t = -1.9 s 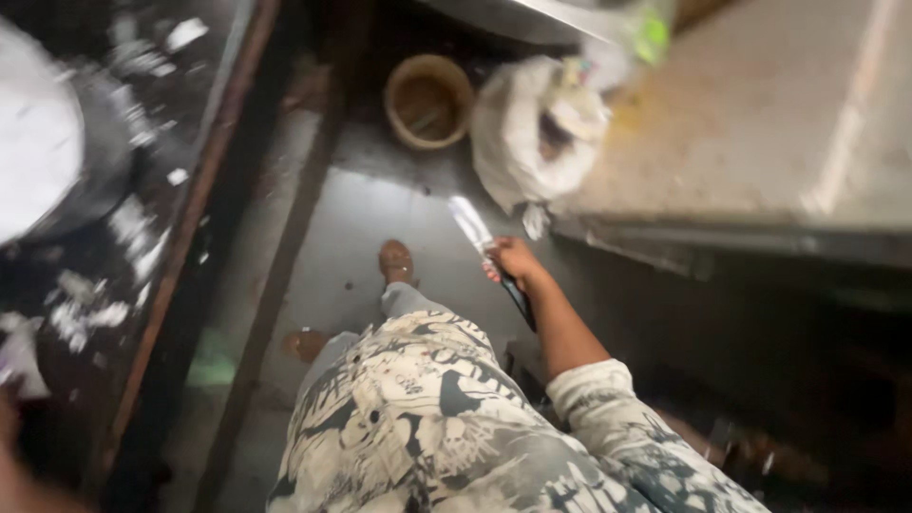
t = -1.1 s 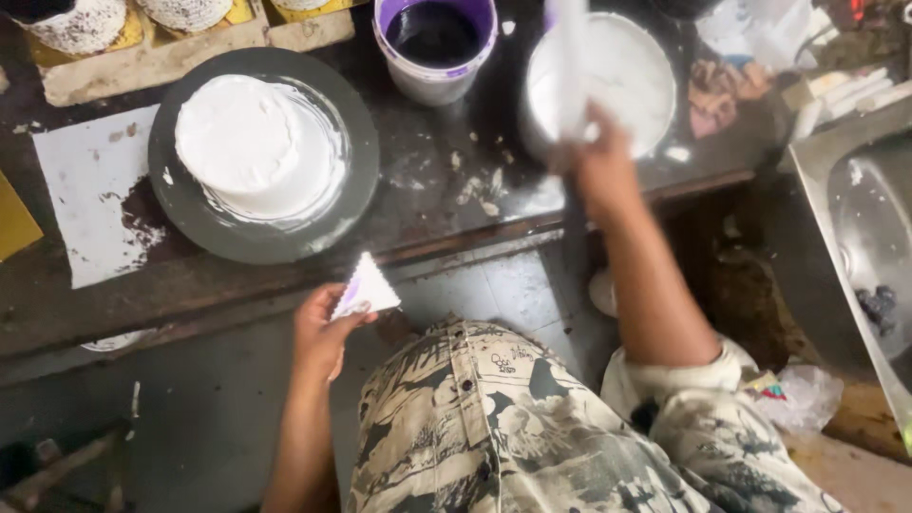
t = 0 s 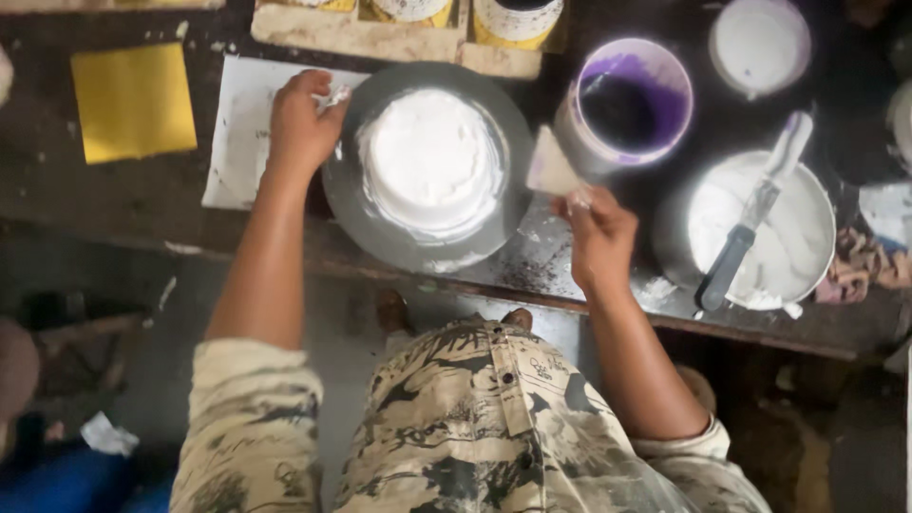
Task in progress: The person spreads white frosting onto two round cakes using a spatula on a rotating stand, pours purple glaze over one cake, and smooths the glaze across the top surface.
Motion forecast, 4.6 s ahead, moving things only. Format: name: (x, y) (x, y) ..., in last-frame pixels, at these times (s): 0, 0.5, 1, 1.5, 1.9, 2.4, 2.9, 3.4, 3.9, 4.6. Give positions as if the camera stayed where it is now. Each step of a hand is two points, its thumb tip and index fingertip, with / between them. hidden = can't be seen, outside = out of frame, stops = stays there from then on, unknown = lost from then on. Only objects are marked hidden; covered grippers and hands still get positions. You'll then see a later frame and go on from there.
white triangular icing comb: (553, 168) (525, 171) (495, 192) (494, 195) (489, 198) (487, 199) (497, 198) (494, 206) (487, 212) (485, 207)
round grey cake turntable: (430, 167) (448, 153) (429, 161) (428, 166) (427, 166) (425, 160) (437, 162) (430, 164) (434, 162) (438, 159)
round white frosted cake: (430, 157) (451, 146) (431, 150) (431, 154) (426, 156) (424, 151) (435, 152) stops
left hand: (348, 100)/(331, 78) (408, 243)/(405, 238) (321, 192)/(305, 189) (369, 249)/(376, 245) (362, 243)/(367, 246) (430, 289)/(438, 285) (369, 260)/(365, 250) (324, 116)/(319, 113) (366, 251)/(373, 245) (372, 245)/(381, 256)
right hand: (568, 204)/(559, 200) (531, 211)/(527, 198) (500, 226)/(499, 201) (496, 235)/(496, 207) (489, 243)/(491, 211) (491, 244)/(493, 211) (501, 247)/(501, 214) (496, 245)/(495, 214) (491, 252)/(489, 239) (490, 255)/(487, 240)

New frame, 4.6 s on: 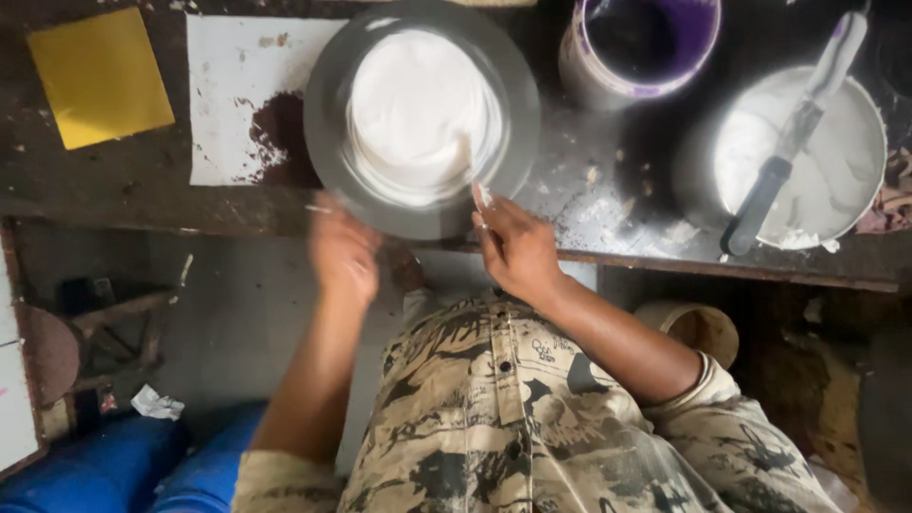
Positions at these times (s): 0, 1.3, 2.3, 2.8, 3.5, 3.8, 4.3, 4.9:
long metal spatula with black handle: (792, 135) (792, 135) (792, 135) (792, 135) outside (867, 90) stops
white triangular icing comb: (472, 171) (488, 171) (485, 174) (588, 253) (789, 209) (689, 272) (565, 128) (541, 108)
round grey cake turntable: (422, 121) (432, 121) (424, 124) (477, 123) (477, 123) (477, 123) (417, 89) (481, 80)
round white frosted cake: (419, 108) (433, 110) (422, 112) (479, 110) (479, 110) (479, 110) (414, 74) (484, 62)
left hand: (362, 219)/(374, 231) (369, 226)/(376, 220) (407, 266)/(417, 249) (475, 280)/(493, 269) (700, 204)/(691, 213) (595, 187)/(607, 198) (310, 153)/(339, 155) (536, 265)/(535, 250)
right hand: (481, 223)/(477, 207) (494, 218)/(490, 200) (500, 225)/(495, 199) (625, 287)/(616, 276) (820, 251)/(812, 221) (728, 303)/(718, 283) (595, 166)/(586, 156) (561, 145)/(555, 132)

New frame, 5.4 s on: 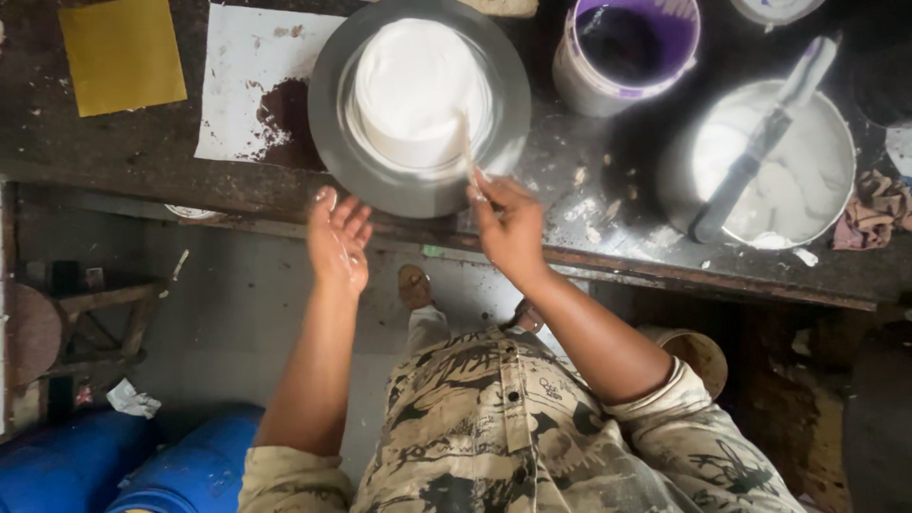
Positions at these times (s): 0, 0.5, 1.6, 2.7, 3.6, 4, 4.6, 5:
long metal spatula with black handle: (765, 138) (765, 138) (765, 138) (765, 138) (779, 213) (810, 255) (749, 260) (806, 220)
white triangular icing comb: (469, 150) (461, 145) (488, 199) (866, 355) (809, 287) outside stops
round grey cake turntable: (419, 107) (418, 101) (439, 130) (468, 169) stops
round white frosted cake: (419, 88) (418, 85) (437, 119) (467, 160) stops
left hand: (327, 197)/(332, 186) (428, 242)/(434, 240) (389, 239)/(401, 245) (563, 262)/(574, 272) (584, 273)/(588, 270) (612, 326)/(620, 284) (574, 281)/(566, 273) (620, 280)/(611, 246)
right hand: (475, 190)/(474, 171) (464, 197)/(463, 172) (483, 225)/(482, 202) (708, 314)/(710, 304) (762, 299)/(764, 299) (690, 251)/(692, 247) (847, 206)/(836, 189) (657, 248)/(651, 242)

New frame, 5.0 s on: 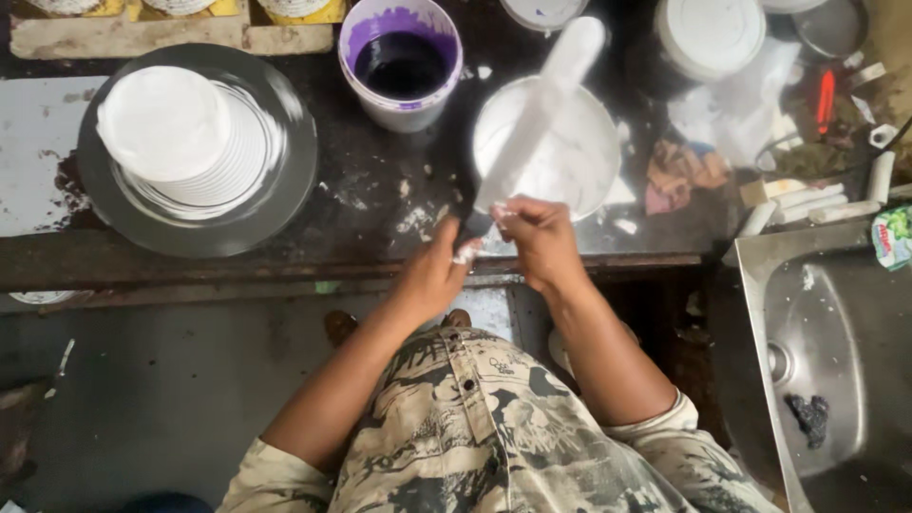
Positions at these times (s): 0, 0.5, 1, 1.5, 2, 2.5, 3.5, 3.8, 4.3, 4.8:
long metal spatula with black handle: (524, 143) (456, 184) (483, 139) (450, 150) (397, 160) (510, 171) (379, 143) (351, 194) (496, 179) (481, 98)
round grey cake turntable: (198, 151) (198, 151) (310, 153) (331, 152) (325, 160) (325, 160) (277, 141) (286, 144) stops
round white frosted cake: (180, 135) (180, 135) (305, 138) (332, 137) (324, 151) (324, 151) (271, 127) (283, 131) stops
left hand: (473, 251)/(460, 223) (428, 285)/(418, 259) (372, 257)/(383, 240) (333, 245)/(338, 236) (436, 285)/(445, 270) (455, 277)/(440, 282) (282, 239)/(278, 224) (367, 282)/(371, 261) (441, 271)/(434, 269) (438, 247)/(427, 226)
right hand: (498, 215)/(492, 211) (619, 149)/(619, 127) (512, 209)/(516, 188) (485, 206)/(487, 193) (426, 215)/(413, 210) (654, 219)/(657, 204) (423, 196)/(425, 188) (394, 229)/(375, 205) (684, 198)/(680, 173) (460, 174)/(478, 112)

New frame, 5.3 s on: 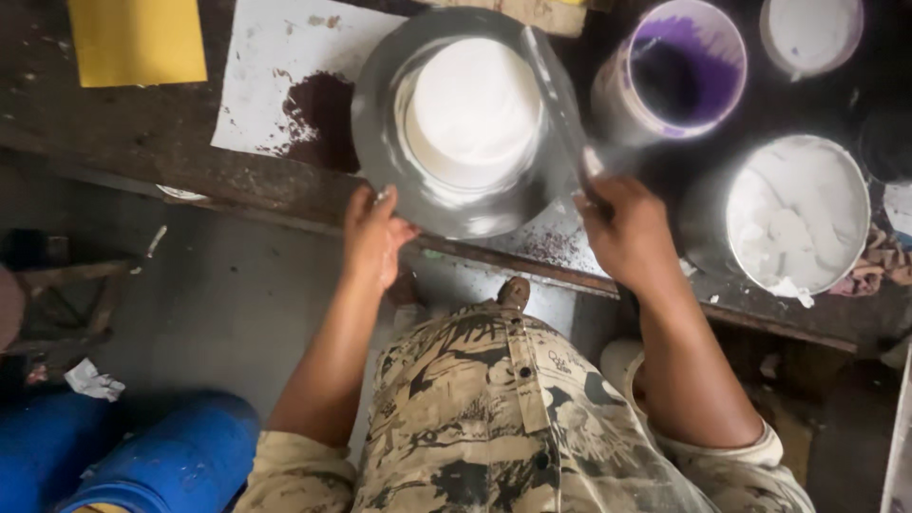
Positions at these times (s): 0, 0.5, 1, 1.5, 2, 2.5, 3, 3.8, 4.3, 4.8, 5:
long metal spatula with black handle: (574, 143) (488, 140) (677, 221) (604, 125) (575, 146) (495, 154) (633, 177) (561, 142) (541, 145) (664, 191) (660, 164)
left hand: (405, 197)/(401, 190) (465, 242)/(465, 235) (551, 290)/(539, 279) (446, 202)/(416, 176) (408, 199)/(400, 184) (488, 260)/(497, 248) (530, 264)/(525, 253) (395, 187)/(390, 173) (492, 267)/(496, 249) (564, 276)/(547, 266) (564, 268)/(546, 271)
right hand: (583, 200)/(590, 185) (520, 202)/(512, 167) (821, 268)/(835, 234) (588, 189)/(603, 154) (582, 195)/(590, 184) (512, 208)/(502, 192) (834, 239)/(848, 212) (565, 184)/(572, 172) (537, 208)/(526, 186) (799, 252)/(804, 226) (614, 251)/(634, 194)

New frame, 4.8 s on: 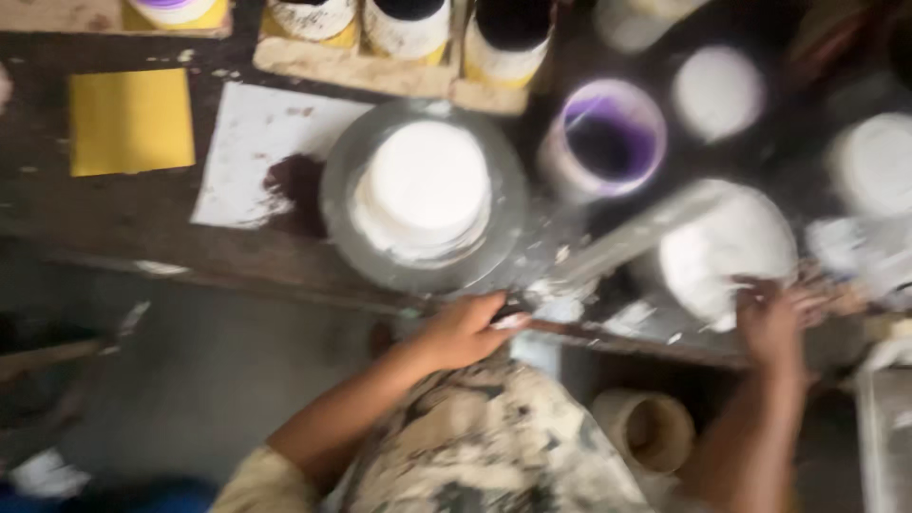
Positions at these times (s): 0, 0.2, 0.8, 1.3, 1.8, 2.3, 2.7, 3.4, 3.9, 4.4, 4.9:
long metal spatula with black handle: (613, 249) (609, 228) (549, 206) (484, 221) (675, 358) (598, 216) (549, 203) (474, 199) (615, 244) (660, 302) (636, 267)
round grey cake turntable: (423, 197) (423, 197) (452, 185) (445, 185) (465, 198) (465, 198) (447, 176) (454, 202) stops
round white frosted cake: (426, 182) (426, 182) (458, 172) (455, 174) (470, 187) (470, 187) (455, 164) (461, 194) stops
tub of purple glaze: (604, 140) (604, 140) (604, 140) (604, 140) (604, 140) (604, 140) (604, 140) (604, 140) (604, 140) (581, 140) (549, 113)
left hand: (532, 326)/(517, 318) (533, 320)/(517, 323) (376, 240)/(368, 229) (411, 282)/(406, 279) (549, 348)/(542, 337) (526, 335)/(516, 309) (392, 249)/(384, 235) (473, 313)/(485, 311) (549, 319)/(546, 314) (523, 148)/(515, 154) (477, 92)/(477, 89)
right hand: (740, 304)/(740, 281) (577, 304)/(591, 253) (550, 250)/(558, 235) (501, 256)/(506, 244) (715, 287)/(707, 266) (550, 276)/(577, 230) (554, 250)/(561, 233) (490, 258)/(487, 249) (717, 339)/(717, 302) (681, 327)/(658, 274) (633, 303)/(638, 293)

